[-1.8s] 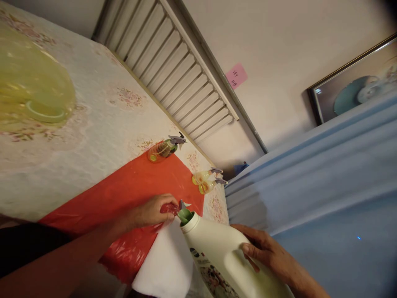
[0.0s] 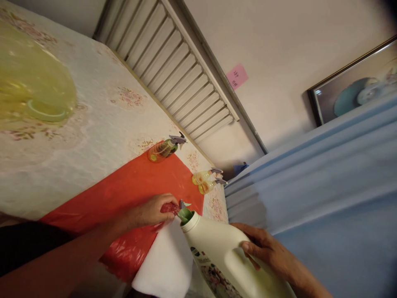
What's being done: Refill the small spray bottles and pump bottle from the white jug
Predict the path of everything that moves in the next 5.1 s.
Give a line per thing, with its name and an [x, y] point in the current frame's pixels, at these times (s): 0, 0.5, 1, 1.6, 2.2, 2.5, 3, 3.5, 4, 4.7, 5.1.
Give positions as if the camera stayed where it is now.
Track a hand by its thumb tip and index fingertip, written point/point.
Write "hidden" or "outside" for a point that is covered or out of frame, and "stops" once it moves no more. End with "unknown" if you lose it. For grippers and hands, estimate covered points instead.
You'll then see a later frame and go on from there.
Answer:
white jug with green spout: [226, 261] [226, 260] [226, 261] [226, 260] [226, 260] [226, 260] [226, 259] [226, 259] [226, 259] [218, 252] [211, 200]
right hand: [241, 242]/[226, 229] [240, 242]/[226, 228] [240, 242]/[226, 228] [240, 242]/[226, 229] [241, 241]/[226, 228] [241, 242]/[227, 229] [241, 241]/[226, 228] [241, 241]/[226, 229] [241, 241]/[226, 229] [235, 250]/[235, 246] [228, 212]/[227, 205]

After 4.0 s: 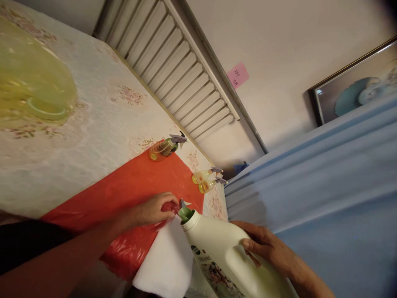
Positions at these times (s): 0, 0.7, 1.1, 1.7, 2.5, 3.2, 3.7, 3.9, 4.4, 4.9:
white jug with green spout: [226, 258] [218, 251] [211, 200] [171, 169] [168, 170] stops
grey trigger spray head with tube: [184, 204] [184, 204] hidden hidden [184, 208] [237, 193] [191, 201] [188, 204] [186, 202] [185, 202]
right hand: [242, 240]/[226, 228] [235, 249]/[235, 245] [228, 211]/[227, 204] [184, 185]/[186, 178] [186, 216]/[185, 212] [229, 202]/[229, 195] [182, 209]/[184, 200] [176, 211]/[180, 202] [173, 211]/[176, 206] [175, 211]/[175, 204]

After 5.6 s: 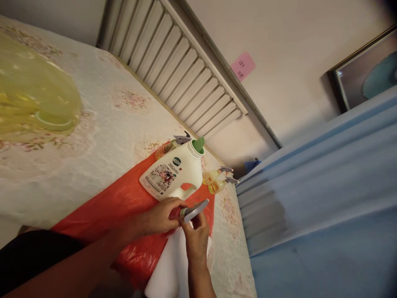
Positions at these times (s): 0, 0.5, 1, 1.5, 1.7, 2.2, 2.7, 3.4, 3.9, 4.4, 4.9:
grey trigger spray head with tube: [194, 211] [192, 210] [192, 208] [190, 206] stops
left hand: [179, 220]/[188, 209] [179, 220]/[186, 212] [181, 218]/[186, 209] [179, 217]/[184, 206] [179, 217]/[183, 206] [183, 215]/[185, 203] [182, 215]/[184, 203] [179, 215]/[182, 206] stops

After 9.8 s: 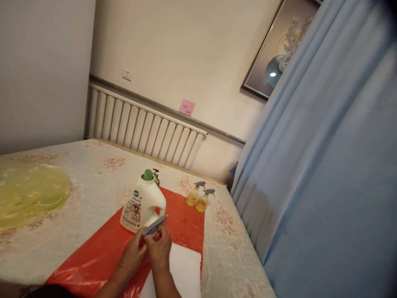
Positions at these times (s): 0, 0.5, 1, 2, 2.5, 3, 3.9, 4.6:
clear pink spray bottle: [145, 245] [144, 245] [145, 245] [144, 244] [144, 247] [142, 249] hidden [176, 234]
grey trigger spray head with tube: [154, 226] [154, 226] [154, 226] [155, 226] [155, 225] [154, 225] hidden [195, 213]
left hand: [147, 241]/[151, 230] [148, 240]/[152, 230] [148, 240]/[151, 230] [148, 239]/[150, 230] [148, 241]/[151, 229] [131, 251]/[132, 240] [113, 239]/[115, 239] [114, 243]/[114, 242]
right hand: [150, 236]/[153, 234] [150, 237]/[153, 234] [150, 237]/[153, 234] [151, 236]/[151, 232] [150, 240]/[152, 234] [138, 259]/[156, 230] unknown

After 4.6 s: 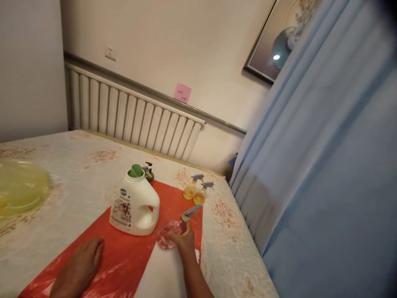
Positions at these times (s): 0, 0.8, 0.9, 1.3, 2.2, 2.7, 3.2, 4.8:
clear pink spray bottle: [171, 235] [200, 207] [199, 207] [199, 208] stops
grey trigger spray head with tube: [191, 213] [211, 193] stops
left hand: [102, 246]/[103, 244] [100, 248]/[101, 245] [101, 248]/[101, 245] [96, 251]/[104, 240] [102, 255]/[111, 254] [102, 256]/[111, 255] [127, 275]/[135, 273] outside/[162, 283]
right hand: [172, 233]/[178, 221] [199, 205]/[205, 201] [198, 206]/[204, 201] [201, 206]/[206, 204] [178, 267]/[175, 257] [178, 266]/[173, 262] stops

